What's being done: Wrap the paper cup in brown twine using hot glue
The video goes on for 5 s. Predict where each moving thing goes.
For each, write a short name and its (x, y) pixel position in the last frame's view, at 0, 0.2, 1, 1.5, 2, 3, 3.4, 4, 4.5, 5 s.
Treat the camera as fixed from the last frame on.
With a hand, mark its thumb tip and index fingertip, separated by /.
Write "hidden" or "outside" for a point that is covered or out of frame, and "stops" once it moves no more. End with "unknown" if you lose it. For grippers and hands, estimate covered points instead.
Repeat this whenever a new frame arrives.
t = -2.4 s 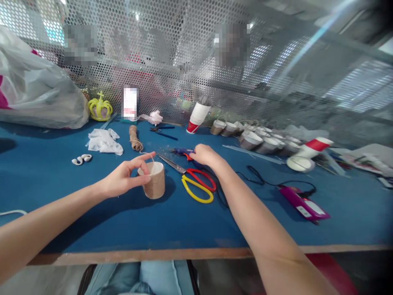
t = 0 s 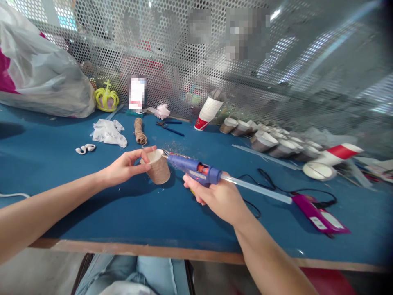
blue hot glue gun: (196, 170) (195, 174) (196, 166) (198, 164) (197, 165) (198, 167) (198, 167) (195, 173) (189, 177) (197, 167)
right hand: (185, 176)/(188, 190) (184, 179)/(187, 192) (187, 173)/(190, 189) (188, 172)/(192, 186) (188, 173)/(191, 186) (188, 175)/(190, 188) (188, 174)/(191, 189) (184, 181)/(188, 193) (179, 184)/(182, 194) (187, 174)/(190, 189)

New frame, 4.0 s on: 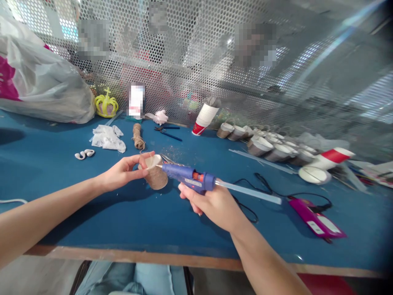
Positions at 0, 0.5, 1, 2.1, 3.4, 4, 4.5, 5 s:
twine-wrapped paper cup: (155, 173) (155, 173) (155, 173) (155, 173) (157, 182) (157, 184) (154, 182) (153, 184)
blue hot glue gun: (191, 178) (185, 181) (193, 172) (194, 150) (188, 155) stops
bundle of brown twine: (138, 136) (138, 136) (138, 136) (138, 136) (154, 137) stops
right hand: (180, 185)/(185, 198) (175, 189)/(178, 198) (183, 179)/(187, 194) (191, 152)/(191, 155) (171, 159)/(169, 157) (171, 161)/(169, 161) stops

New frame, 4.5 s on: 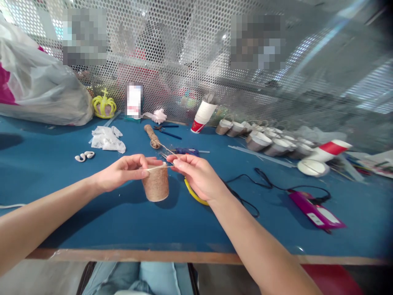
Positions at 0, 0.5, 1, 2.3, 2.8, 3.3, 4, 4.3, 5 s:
left hand: (150, 171)/(146, 174) (150, 172)/(145, 175) (151, 174)/(148, 176) (146, 173)/(146, 175) (146, 172)/(146, 173) (155, 181)/(150, 181) (155, 177)/(151, 176) stops
right hand: (174, 161)/(172, 162) (172, 162)/(169, 162) (169, 163)/(167, 163) (170, 164)/(172, 167) (166, 166)/(170, 169) (159, 169)/(164, 173) (158, 169)/(164, 173) (156, 170)/(162, 174) (151, 140)/(149, 142)

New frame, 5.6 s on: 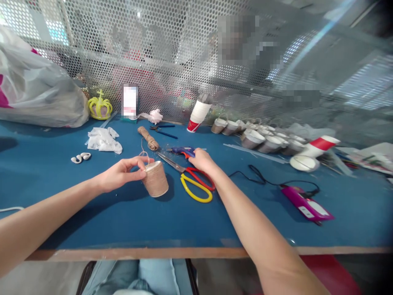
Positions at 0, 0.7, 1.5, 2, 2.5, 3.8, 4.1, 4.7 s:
twine-wrapped paper cup: (155, 179) (151, 172) stops
blue hot glue gun: (187, 152) (186, 170) (180, 177) (184, 175) (187, 174) (183, 177) (188, 171) (188, 170)
right hand: (187, 156)/(189, 152) (177, 180)/(178, 187) (173, 183)/(176, 187) (175, 182)/(177, 186) (177, 182)/(180, 191) (175, 185)/(178, 195) (179, 180)/(181, 189) (180, 178)/(182, 188)

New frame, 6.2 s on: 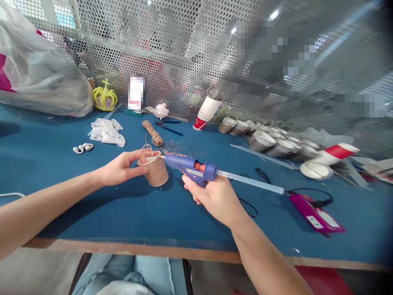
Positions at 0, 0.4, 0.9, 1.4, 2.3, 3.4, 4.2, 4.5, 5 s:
twine-wrapped paper cup: (155, 170) (156, 170) (155, 170) (156, 170) (155, 171) (155, 170) (152, 177) stops
blue hot glue gun: (193, 168) (193, 166) (194, 166) (194, 167) (191, 174) (197, 161) (199, 149) stops
right hand: (185, 177)/(188, 189) (185, 175)/(189, 189) (185, 175)/(189, 187) (184, 176)/(188, 188) (182, 182)/(184, 194) (186, 171)/(190, 181) (185, 145)/(184, 147) (162, 157)/(154, 161) (171, 163)/(171, 170)

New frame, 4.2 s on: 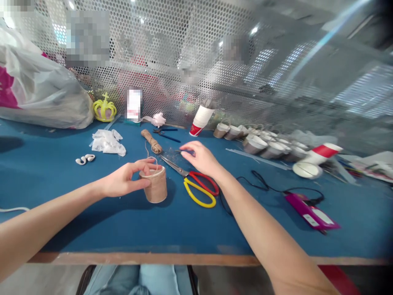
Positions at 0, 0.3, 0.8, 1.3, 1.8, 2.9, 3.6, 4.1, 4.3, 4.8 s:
left hand: (151, 181)/(145, 181) (152, 183)/(146, 183) (152, 182)/(146, 182) (152, 182)/(146, 182) (151, 184)/(145, 184) (152, 181)/(148, 180) (153, 179)/(149, 179) (152, 175)/(148, 178) (152, 174)/(148, 176) (148, 170)/(146, 171)
right hand: (183, 152)/(182, 154) (163, 164)/(155, 169) (171, 170)/(172, 176) (172, 169)/(172, 174) (170, 169)/(171, 175) (157, 183)/(154, 178) (157, 182)/(157, 178) (166, 168)/(165, 158) (190, 151)/(190, 149) (194, 158)/(196, 158)

